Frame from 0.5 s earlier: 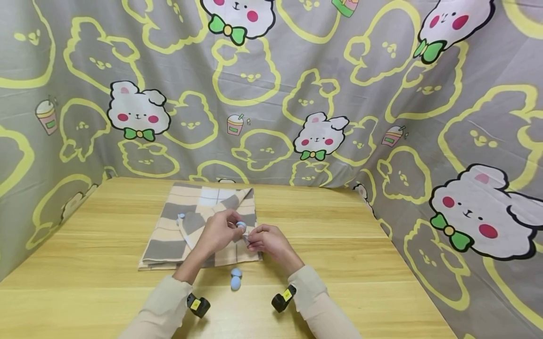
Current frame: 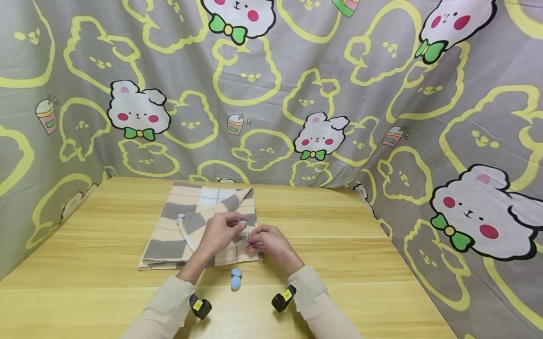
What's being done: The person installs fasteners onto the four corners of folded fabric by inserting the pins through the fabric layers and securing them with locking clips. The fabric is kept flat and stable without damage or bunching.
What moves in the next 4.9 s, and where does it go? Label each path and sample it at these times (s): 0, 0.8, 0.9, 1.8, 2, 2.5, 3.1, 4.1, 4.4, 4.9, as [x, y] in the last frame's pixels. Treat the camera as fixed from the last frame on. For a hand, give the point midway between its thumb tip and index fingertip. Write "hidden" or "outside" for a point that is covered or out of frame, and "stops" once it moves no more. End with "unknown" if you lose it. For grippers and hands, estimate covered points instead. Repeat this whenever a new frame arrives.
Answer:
blue fastener cap: [243, 223] [242, 225] [242, 226] [246, 228] stops
left hand: [246, 223] [244, 224] [244, 225] [247, 229] [247, 227] [246, 228] [242, 228] [246, 233] [244, 236] [244, 240]

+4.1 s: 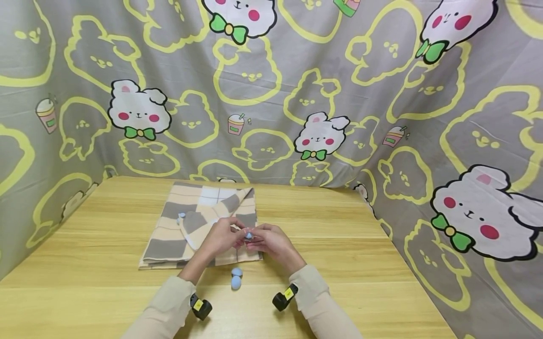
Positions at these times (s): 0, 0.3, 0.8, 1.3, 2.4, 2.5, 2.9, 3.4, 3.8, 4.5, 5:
blue fastener cap: [249, 234] [250, 232] [249, 231] [242, 223] [189, 219] stops
left hand: [246, 233] [244, 235] [244, 240] [238, 229] [180, 223] [179, 223] [182, 221] [221, 227] [245, 250] [246, 260] [243, 246]
right hand: [248, 233] [250, 231] [248, 232] [254, 225] [257, 226] [257, 226] [256, 227] [257, 228] [259, 240] [260, 247] [254, 246]

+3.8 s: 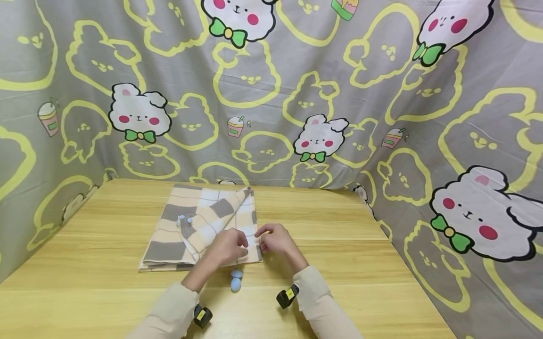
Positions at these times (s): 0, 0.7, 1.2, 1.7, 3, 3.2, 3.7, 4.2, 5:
left hand: [245, 252] [245, 261] [243, 248] [245, 242] [244, 240] stops
right hand: [259, 241] [259, 248] [253, 248] [251, 237] [276, 249] [276, 249] [279, 250] [281, 246] [252, 242]

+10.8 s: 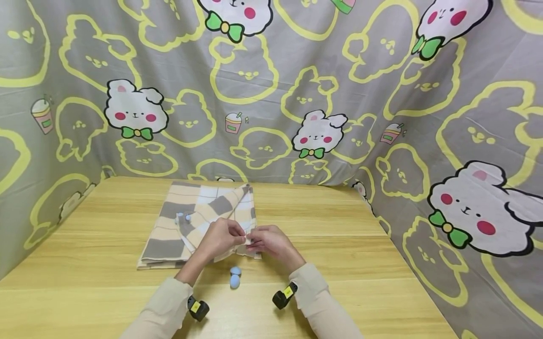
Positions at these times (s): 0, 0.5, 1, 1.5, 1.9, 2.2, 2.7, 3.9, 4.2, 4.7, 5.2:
blue fastener cap: [235, 271] [235, 271] hidden hidden hidden [234, 225] [238, 224] [243, 226] [245, 227] [247, 228] [246, 231]
left hand: [244, 241] [240, 242] [239, 275] [238, 275] [244, 252] [241, 230] [238, 225] [244, 226] stops

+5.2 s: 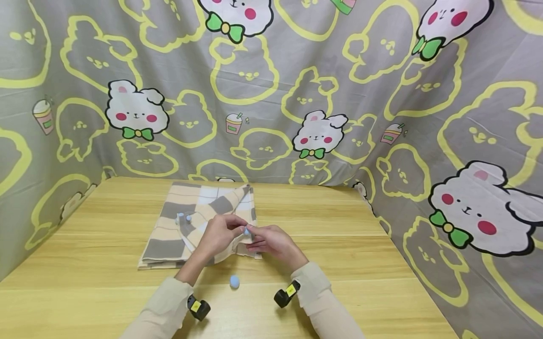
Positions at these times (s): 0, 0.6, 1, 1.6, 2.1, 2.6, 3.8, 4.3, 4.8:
blue fastener cap: [247, 232] [247, 233] [248, 230] [247, 230] [245, 225] [216, 203] [185, 217] [187, 216] [189, 214]
left hand: [246, 229] [246, 230] [245, 232] [243, 240] [241, 234] [211, 211] [179, 226] [187, 207] [231, 233]

